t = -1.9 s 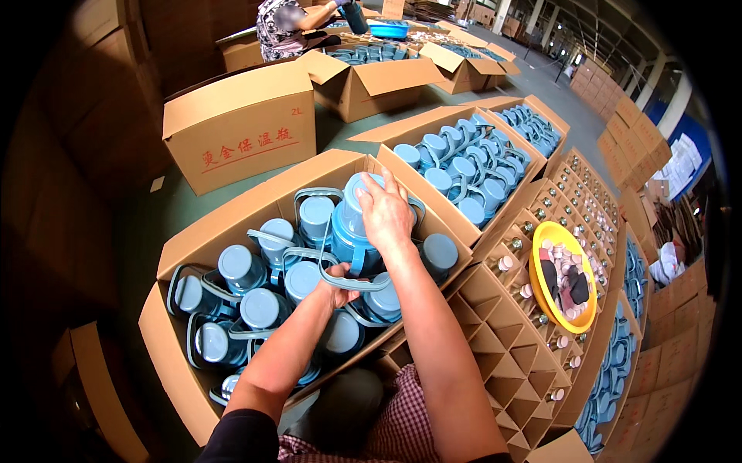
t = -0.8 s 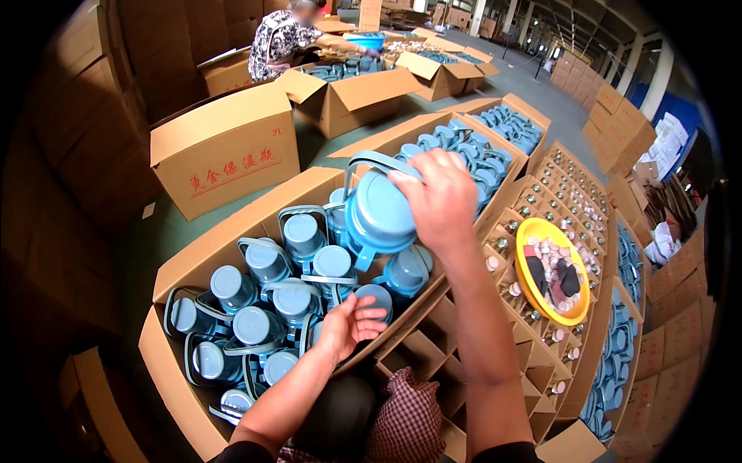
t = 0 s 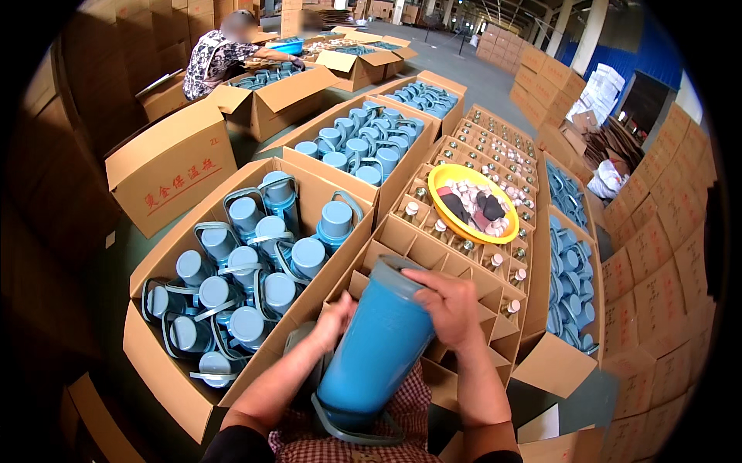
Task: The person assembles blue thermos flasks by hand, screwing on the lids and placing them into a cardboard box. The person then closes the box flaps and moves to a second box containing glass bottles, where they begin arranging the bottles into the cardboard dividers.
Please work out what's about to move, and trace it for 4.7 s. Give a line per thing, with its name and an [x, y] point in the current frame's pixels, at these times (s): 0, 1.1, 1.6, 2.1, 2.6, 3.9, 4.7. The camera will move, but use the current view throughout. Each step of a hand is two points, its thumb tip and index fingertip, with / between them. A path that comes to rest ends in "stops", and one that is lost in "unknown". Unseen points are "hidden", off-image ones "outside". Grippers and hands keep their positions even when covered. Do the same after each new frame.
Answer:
blue thermos flask: [371, 347] [355, 314] [355, 314] [355, 314] [355, 314] [375, 342] [375, 349]
grey round thermos base cap: [401, 275] [372, 239] [382, 225] [334, 169] [301, 218] [406, 258] [401, 270]
silvery glass thermos liner: hidden [504, 315] [510, 239] [441, 179] [402, 264] hidden hidden
left hand: [353, 298]/[369, 311] [351, 220]/[366, 227] [391, 245]/[413, 249] [352, 206]/[374, 202] [362, 230]/[376, 243] [383, 266]/[389, 258] [374, 314]/[384, 272]
right hand: [412, 293]/[409, 274] [502, 318]/[504, 306] [518, 253]/[518, 210] [412, 247]/[400, 203] [433, 272]/[412, 241] [466, 261]/[441, 259] [469, 275]/[442, 270]

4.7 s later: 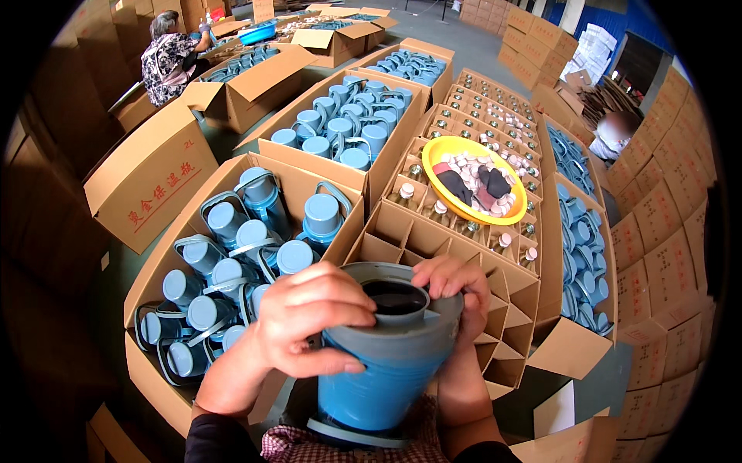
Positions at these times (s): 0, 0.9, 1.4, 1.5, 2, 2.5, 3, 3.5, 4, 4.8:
blue thermos flask: [377, 365] [342, 368] [333, 360] [335, 362] [348, 355] [372, 361] [377, 374] [406, 392] [331, 345] [286, 184]
grey round thermos base cap: [392, 306] [354, 292] [344, 282] [344, 283] [360, 278] [394, 287] [392, 330] [471, 342] [290, 264] hidden
left hand: [362, 364]/[368, 316] [369, 342]/[353, 295] [359, 318]/[340, 294] [359, 321]/[338, 301] [380, 306]/[365, 294] [418, 320]/[406, 305] [347, 268]/[368, 280] [380, 363]/[384, 357] [303, 366]/[309, 355] [292, 203]/[301, 196]
right hand: [479, 305]/[446, 292] [400, 291]/[355, 273] [394, 250]/[360, 272] [405, 243]/[367, 271] [414, 239]/[359, 236] [448, 250]/[375, 265] [462, 333]/[428, 343] [475, 347]/[464, 329] [411, 432]/[399, 403] [278, 210]/[270, 181]

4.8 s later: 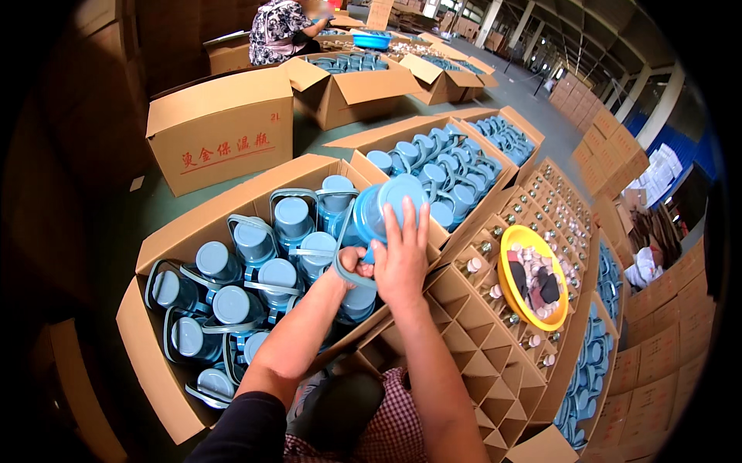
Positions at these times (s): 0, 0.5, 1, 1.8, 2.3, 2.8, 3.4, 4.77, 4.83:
blue thermos flask: [386, 218] [360, 232] [363, 235] [363, 235] hidden hidden hidden hidden hidden
cardboard box with empty dividers: [470, 365] [470, 365] [467, 368] [534, 418] hidden [232, 202] [137, 274] [107, 446] [166, 409]
white foam sheet: hidden hidden hidden hidden hidden hidden hidden [303, 449] outside
left hand: [373, 233]/[385, 231] [347, 250]/[355, 249] [350, 353]/[369, 350] [384, 385]/[385, 379] unknown
right hand: [375, 244]/[382, 213] [352, 252]/[357, 233] [438, 395]/[440, 390] [468, 460]/[476, 458] unknown

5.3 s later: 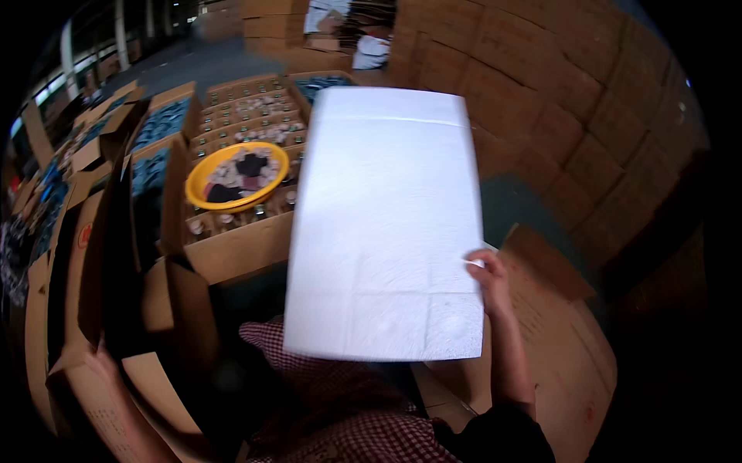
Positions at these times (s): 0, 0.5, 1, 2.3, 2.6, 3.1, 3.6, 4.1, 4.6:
cardboard box with empty dividers: [104, 313] [136, 340] [140, 364] [137, 334] [158, 241] [556, 247] [546, 343] [562, 303] [563, 324]
white foam sheet: [388, 226] [511, 188] [538, 228] stops
left hand: [101, 333]/[95, 329] [152, 357]/[147, 350] [203, 398]/[184, 382] outside [124, 445]/[127, 430] [286, 168]/[293, 164] [447, 290]/[444, 286] [493, 259]/[480, 250] [493, 272]/[489, 259]
right hand: [468, 268]/[469, 260] [533, 218]/[536, 216] [251, 306]/[260, 294] [181, 340]/[170, 328] [233, 304]/[214, 263] [595, 364]/[602, 346] [523, 454]/[528, 448] [566, 402]/[566, 397] [585, 438]/[593, 430]

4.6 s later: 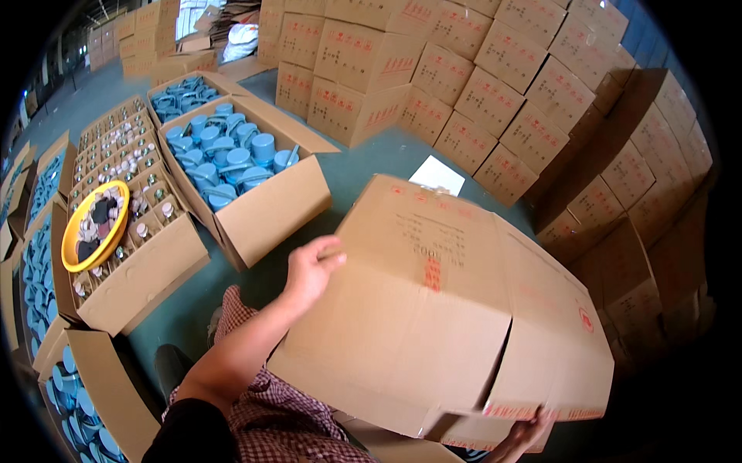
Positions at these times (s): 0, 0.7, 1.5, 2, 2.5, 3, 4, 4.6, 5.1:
cardboard box with empty dividers: [446, 313] [328, 194] stops
yellow basin of stoppers: [95, 226] [95, 226] [95, 226] [95, 226] [95, 226] [95, 226] [104, 190] [106, 171] [106, 171]
small pale round stopper: hidden hidden hidden hidden hidden hidden hidden [151, 210] [177, 208]
left hand: [343, 257]/[338, 241] [256, 323]/[253, 304] [117, 404]/[99, 392] [119, 415]/[103, 404] [126, 415]/[111, 408] [118, 411]/[105, 403] [122, 415]/[110, 410] stops
right hand: [541, 410]/[551, 396] [509, 388]/[508, 390] [242, 355]/[247, 347] [216, 343]/[223, 338] [211, 309]/[215, 305] [181, 201]/[179, 205] [117, 190]/[115, 203] [155, 215]/[147, 208] [179, 212]/[174, 202]

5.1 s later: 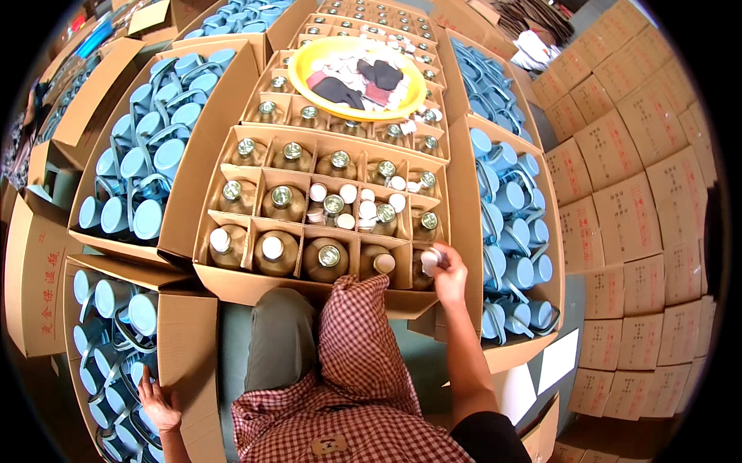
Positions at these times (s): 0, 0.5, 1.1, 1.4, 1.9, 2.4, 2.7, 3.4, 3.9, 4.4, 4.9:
small pale round stopper: [348, 193] [348, 193] [348, 193] [348, 194] [339, 224] [330, 257] stops
small pale round stopper: [318, 192] [318, 192] [318, 192] [318, 192] [318, 192] [318, 192] [318, 192] [318, 192] [314, 187] [235, 189] [230, 193]
left hand: [173, 396]/[159, 379] [165, 356]/[150, 333] [362, 223]/[365, 205] [363, 224]/[361, 207] [337, 269]/[337, 248] [342, 243]/[335, 228] [316, 222]/[308, 213] [289, 216]/[278, 194] [309, 203]/[316, 192] [235, 202]/[230, 191] [239, 206]/[226, 194]
right hand: [428, 266]/[433, 247] [432, 257]/[428, 242] [421, 217]/[421, 214] [419, 215]/[421, 213] [419, 212]/[420, 210] [423, 213]/[422, 211] [422, 212]/[422, 211] [424, 215]/[423, 214] [424, 213]/[423, 213] [425, 214]/[425, 213] [433, 215]/[429, 215]

